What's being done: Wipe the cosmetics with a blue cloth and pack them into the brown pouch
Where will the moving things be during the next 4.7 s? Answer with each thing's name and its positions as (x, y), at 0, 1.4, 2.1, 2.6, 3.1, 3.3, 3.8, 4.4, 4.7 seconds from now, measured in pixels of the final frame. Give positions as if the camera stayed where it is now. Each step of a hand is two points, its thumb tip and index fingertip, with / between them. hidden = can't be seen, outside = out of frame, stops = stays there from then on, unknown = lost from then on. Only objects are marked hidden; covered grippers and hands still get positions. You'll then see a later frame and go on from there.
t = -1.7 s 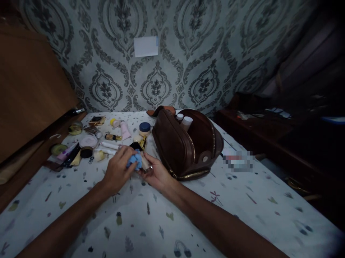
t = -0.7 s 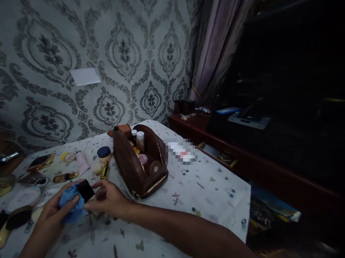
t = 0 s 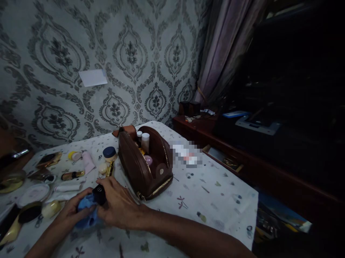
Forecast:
blue cloth: (87, 211) (135, 178) stops
beige foundation bottle with black cap: (100, 196) (152, 141) hidden hidden hidden hidden hidden hidden hidden
left hand: (94, 204)/(93, 192) (133, 183)/(150, 167) stops
right hand: (95, 211)/(95, 186) (151, 142)/(146, 130) (146, 151)/(142, 142) (146, 147)/(142, 142) (145, 143)/(146, 146) (145, 145)/(143, 146) (148, 143)/(148, 145) stops

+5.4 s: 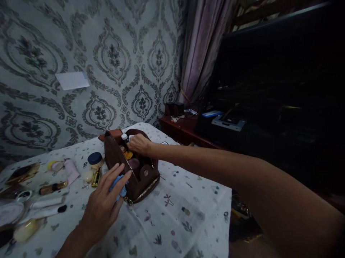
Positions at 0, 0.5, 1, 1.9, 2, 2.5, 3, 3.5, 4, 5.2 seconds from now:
blue cloth: (119, 186) (119, 185) (120, 186) (119, 186) (119, 186) (119, 186) (119, 186) (119, 186) (120, 185) (52, 198)
left hand: (117, 190)/(131, 172) (117, 189)/(131, 172) (118, 189)/(132, 171) (116, 190)/(131, 173) (116, 190)/(131, 173) (116, 190)/(131, 172) (117, 190)/(131, 172) (117, 189)/(131, 172) (118, 189)/(132, 170) (49, 211)/(60, 197)
right hand: (132, 145)/(133, 147) (132, 149)/(135, 153) (130, 149)/(132, 153) (134, 153)/(135, 156) (134, 156)/(134, 158) (132, 167)/(130, 163) (128, 161)/(128, 160) (145, 174)/(149, 179) (155, 186)/(147, 178) (83, 218)/(79, 219)

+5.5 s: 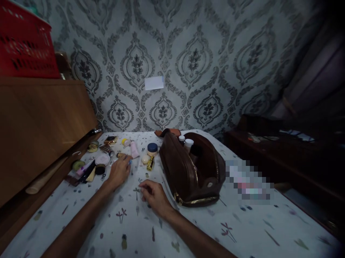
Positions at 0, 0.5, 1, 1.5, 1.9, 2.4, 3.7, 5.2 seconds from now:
blue cloth: (130, 162) (138, 148) (132, 145) (127, 142) (130, 148) hidden (137, 175) (142, 177)
small jar with yellow lid: (126, 143) (126, 143) (127, 146) (128, 150) (129, 154) hidden (143, 181) (148, 181)
left hand: (128, 165)/(133, 159) (140, 152)/(138, 149) (130, 141)/(127, 137) (130, 140)/(127, 140) (128, 148)/(132, 144) unknown
right hand: (142, 190)/(138, 189) (142, 191)/(138, 190) (143, 191)/(138, 190) (143, 190)/(137, 190) (142, 191)/(137, 190) (142, 191)/(137, 191) (144, 191)/(144, 173) (144, 187)/(147, 176)

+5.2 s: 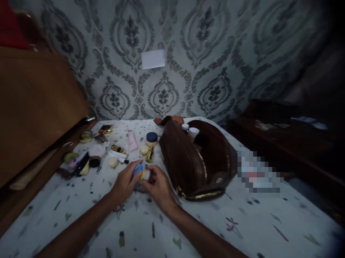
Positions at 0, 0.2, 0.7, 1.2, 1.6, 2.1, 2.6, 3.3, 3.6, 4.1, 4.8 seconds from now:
blue cloth: (139, 171) (138, 168) (134, 166) (90, 150) (97, 139) (104, 127) (105, 131) (112, 141) (116, 137) (126, 143) (124, 150)
small jar with yellow lid: (146, 174) (146, 170) (140, 159) stops
black and gold square compact: (106, 129) (106, 129) (106, 129) (106, 129) (106, 129) (106, 129) (110, 129) (121, 138) (122, 138) (128, 142) (128, 158)
left hand: (140, 171)/(143, 163) (138, 170)/(141, 161) (129, 170)/(137, 161) (88, 152)/(89, 150) (91, 141)/(95, 138) (107, 129)/(104, 126) (111, 125)/(107, 124) (121, 131)/(117, 132) (122, 134)/(117, 130) (125, 146)/(126, 143) (129, 151)/(124, 150)
right hand: (141, 181)/(144, 170) (141, 176)/(144, 167) (140, 176)/(141, 165) (139, 179)/(138, 173) (140, 179)/(138, 176) (141, 179)/(138, 179) (142, 180)/(138, 180) (143, 182)/(137, 181) stops

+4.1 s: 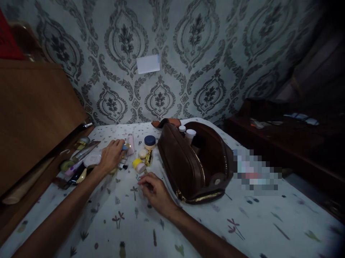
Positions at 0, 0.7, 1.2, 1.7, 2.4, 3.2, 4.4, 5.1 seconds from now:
blue cloth: (125, 148) (124, 155) (115, 168) (118, 179) (124, 181) (96, 177) (80, 195) (102, 172)
black and gold square compact: (127, 147) (127, 163) (125, 172) (137, 178) (136, 182) (139, 180) stops
round cream-colored container: (113, 170) hidden hidden hidden hidden hidden (97, 181) (108, 169)
left hand: (124, 150)/(125, 148) (129, 156)/(123, 155) (121, 165)/(121, 157) (114, 166)/(117, 161) (125, 173)/(129, 171) (102, 176)/(102, 170) (95, 187)/(100, 179) (107, 173)/(108, 163)
right hand: (143, 187)/(137, 186) (141, 187)/(135, 184) (138, 186)/(136, 176) (139, 185)/(144, 186) (138, 190)/(142, 190) (141, 183)/(147, 185) stops

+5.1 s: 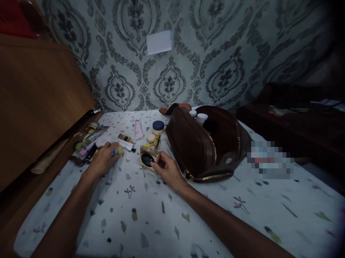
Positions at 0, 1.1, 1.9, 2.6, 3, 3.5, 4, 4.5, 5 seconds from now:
blue cloth: (114, 153) (139, 156) (139, 158) (140, 163) (141, 166) (142, 159) (143, 160) (137, 154) (140, 158)
black and gold square compact: (149, 158) (149, 161) (150, 162) (153, 164) (153, 162) (154, 158) (156, 156) (151, 156) (154, 152)
left hand: (119, 153)/(119, 145) (141, 141)/(144, 150) (144, 147)/(145, 152) (152, 156)/(155, 155) (146, 148)/(150, 152) (143, 145)/(146, 146) (148, 150)/(147, 148) (142, 144)/(143, 144) (146, 148)/(146, 142)
right hand: (151, 162)/(157, 164) (151, 164)/(153, 163) (152, 159)/(155, 162) (150, 165)/(152, 165) (154, 159)/(155, 146) (158, 153)/(159, 148) (162, 150)/(164, 153) (156, 156)/(155, 146) (157, 156)/(160, 148)

